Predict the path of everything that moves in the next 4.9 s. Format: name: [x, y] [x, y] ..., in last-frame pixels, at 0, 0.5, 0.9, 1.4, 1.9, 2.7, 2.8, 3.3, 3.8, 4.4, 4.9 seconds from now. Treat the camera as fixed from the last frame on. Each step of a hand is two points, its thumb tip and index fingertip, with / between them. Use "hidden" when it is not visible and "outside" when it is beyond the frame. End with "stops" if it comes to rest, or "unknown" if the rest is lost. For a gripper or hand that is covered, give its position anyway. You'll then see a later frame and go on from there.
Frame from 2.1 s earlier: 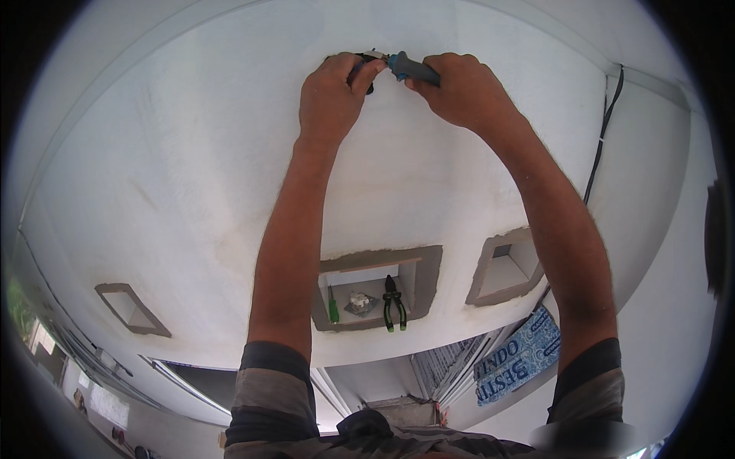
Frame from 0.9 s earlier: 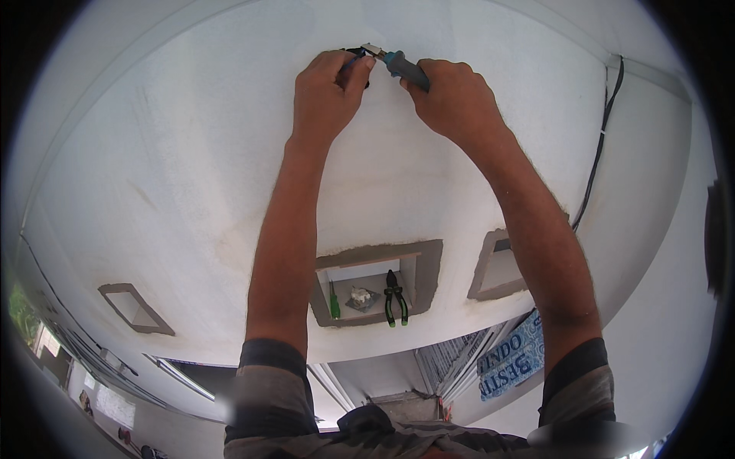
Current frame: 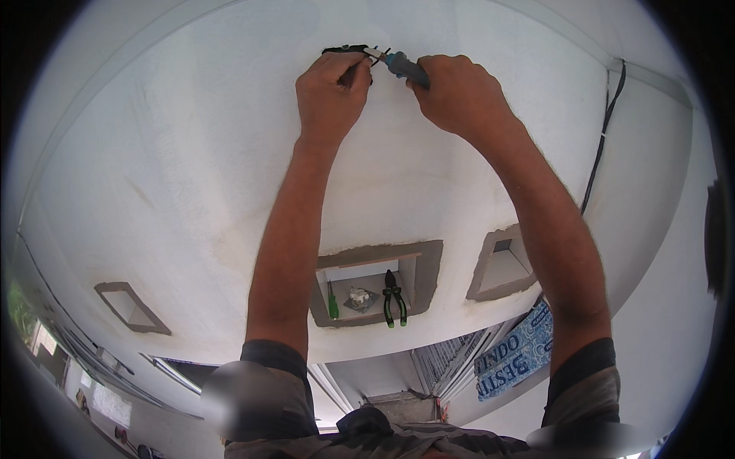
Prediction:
blue and grey cutting pliers: [397, 64] [396, 57] [402, 59] [403, 63] [472, 57] [496, 283] [492, 289] [486, 297] [483, 300] [489, 239] [413, 68]
left hand: [364, 62]/[362, 56] [384, 65]/[366, 66] [391, 66]/[360, 73] [391, 68]/[353, 76] [355, 62]/[352, 62] [318, 53]/[314, 46] [320, 53]/[314, 45] [363, 72]/[354, 54] [355, 64]/[349, 41] [355, 67]/[355, 63] [358, 55]/[358, 54]
right hand: [417, 84]/[429, 87] [410, 75]/[434, 76] [414, 79]/[437, 83] [416, 81]/[434, 88] [464, 78]/[478, 98] [489, 291]/[487, 296] [487, 298]/[485, 302] [482, 308]/[480, 310] [477, 309]/[473, 309] [483, 255]/[478, 249] [421, 88]/[428, 87]

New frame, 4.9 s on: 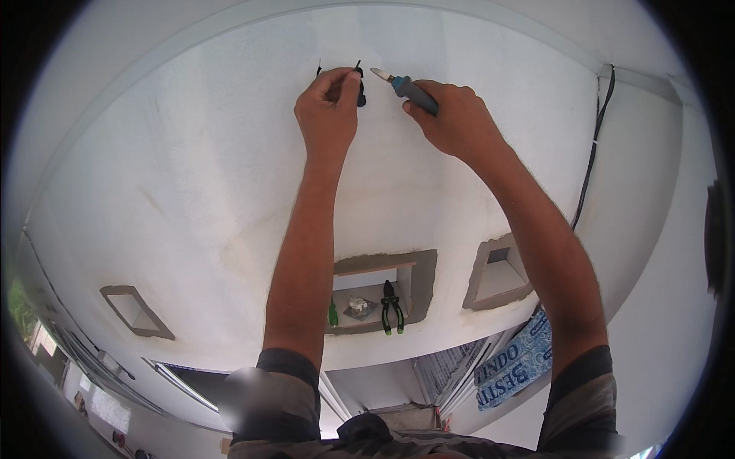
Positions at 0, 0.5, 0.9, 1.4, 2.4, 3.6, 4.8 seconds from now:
blue and grey cutting pliers: [404, 87] [390, 83] [385, 77] [394, 89] [381, 82] [390, 79] [397, 83]
left hand: [353, 77]/[353, 75] [358, 76]/[357, 75] [348, 72]/[350, 76] [358, 84]/[356, 82] [346, 74]/[349, 78] [369, 80]/[362, 81] [375, 82]/[356, 90]
right hand: [411, 106]/[418, 105] [401, 99]/[411, 95] [399, 90]/[401, 80] [411, 106]/[418, 107] [396, 97]/[401, 86] [396, 93]/[418, 100] [407, 103]/[419, 108]

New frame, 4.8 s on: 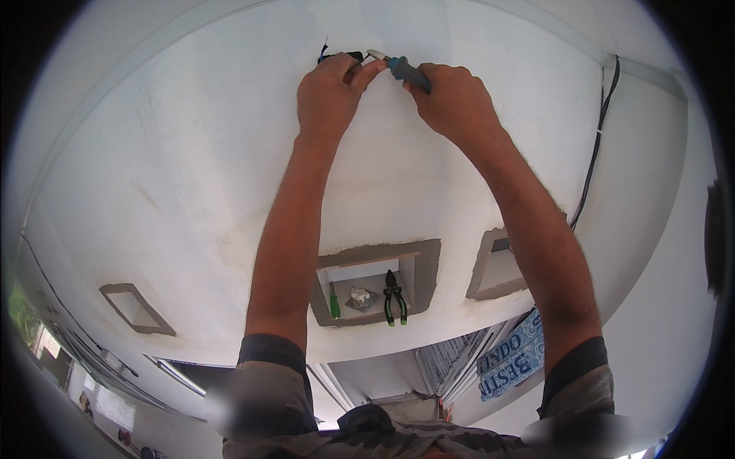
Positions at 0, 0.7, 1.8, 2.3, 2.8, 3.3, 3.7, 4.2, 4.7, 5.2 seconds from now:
blue and grey cutting pliers: [400, 68] [396, 68] [421, 84] [446, 141] [484, 280] [469, 376] [433, 415] [427, 416] [423, 418] [421, 418]
left hand: [376, 66]/[357, 75] [377, 66]/[361, 70] [350, 78]/[343, 70] [357, 69]/[348, 79] [329, 65]/[326, 78] [320, 202]/[314, 199] [345, 346]/[344, 345] [363, 402]/[359, 402] [356, 347]/[351, 338] [367, 313]/[356, 287]
right hand: [410, 88]/[423, 93] [409, 87]/[422, 91] [421, 101]/[438, 117] [442, 157]/[452, 175] [472, 296]/[468, 300] [455, 396]/[455, 402] [417, 428]/[424, 433] [406, 433]/[422, 427] [417, 433]/[420, 431] [452, 422]/[454, 421]

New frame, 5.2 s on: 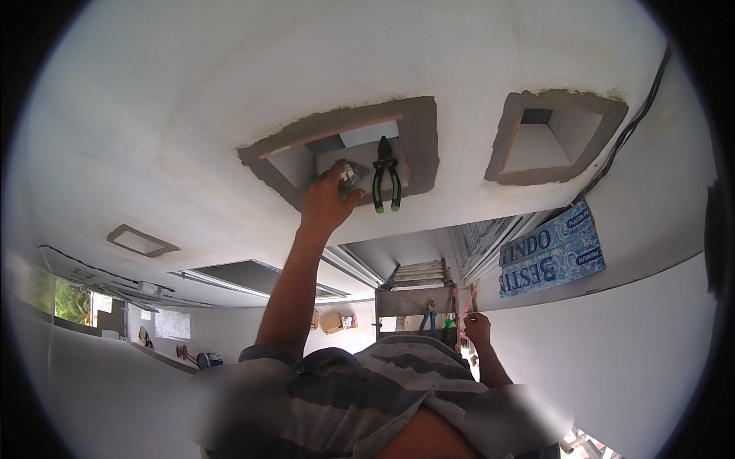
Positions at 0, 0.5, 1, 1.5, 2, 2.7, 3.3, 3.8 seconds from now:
electrical socket with metal frame: [350, 176] [338, 177] [347, 216] [375, 236] outside hidden hidden hidden
left hand: [358, 193]/[343, 161] [344, 187]/[335, 170] [314, 218]/[347, 216] [341, 235]/[372, 224] [217, 7]/outside unknown
right hand: [464, 318]/[466, 316] [452, 313]/[455, 310] [431, 269]/[431, 260] [393, 240]/[393, 232] outside unknown

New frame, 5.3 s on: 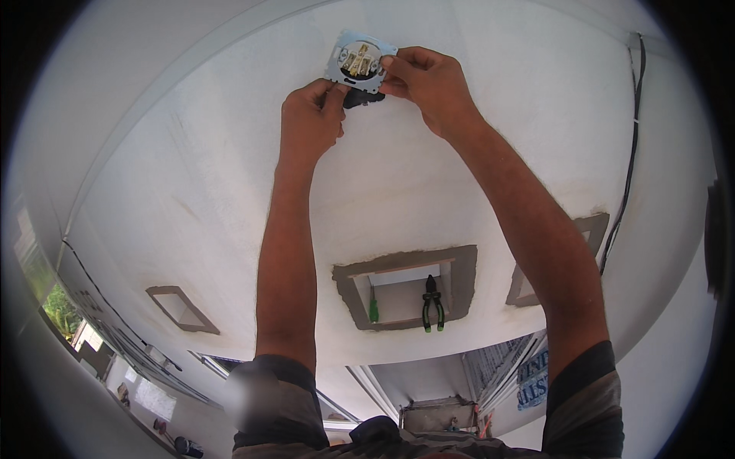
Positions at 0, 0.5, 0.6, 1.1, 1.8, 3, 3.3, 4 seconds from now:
left hand: [345, 87]/[347, 101] [346, 88]/[344, 106] [345, 89]/[343, 105] [333, 84]/[344, 90] [359, 94]/[338, 81] [368, 82]/[341, 35] [370, 85]/[340, 33] [370, 82]/[326, 21]
right hand: [384, 59]/[384, 64] [384, 58]/[383, 62] [382, 57]/[383, 62] [379, 55]/[382, 60] [374, 52]/[375, 56] [382, 46]/[381, 52] [385, 48]/[385, 52] [378, 56]/[382, 44]

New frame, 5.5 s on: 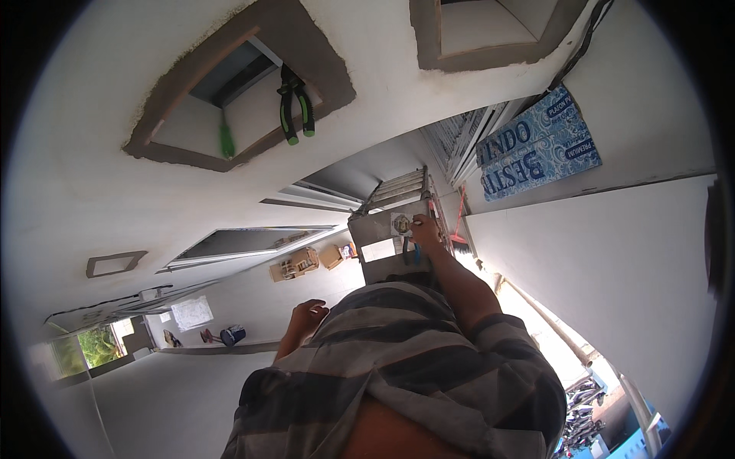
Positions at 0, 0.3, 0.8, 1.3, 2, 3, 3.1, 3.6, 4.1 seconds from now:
blue and grey cutting pliers: [409, 247] [410, 243] [411, 237] [412, 231] [418, 236] hidden hidden hidden hidden
left hand: [325, 310]/[322, 304] [306, 325]/[303, 321] [309, 314]/[307, 311] [307, 303]/[306, 301] [316, 271]/[313, 266] unknown
right hand: [407, 225]/[410, 218] [395, 224]/[395, 218] [403, 222]/[407, 217] [398, 250]/[418, 237] [416, 240]/[421, 239] unknown

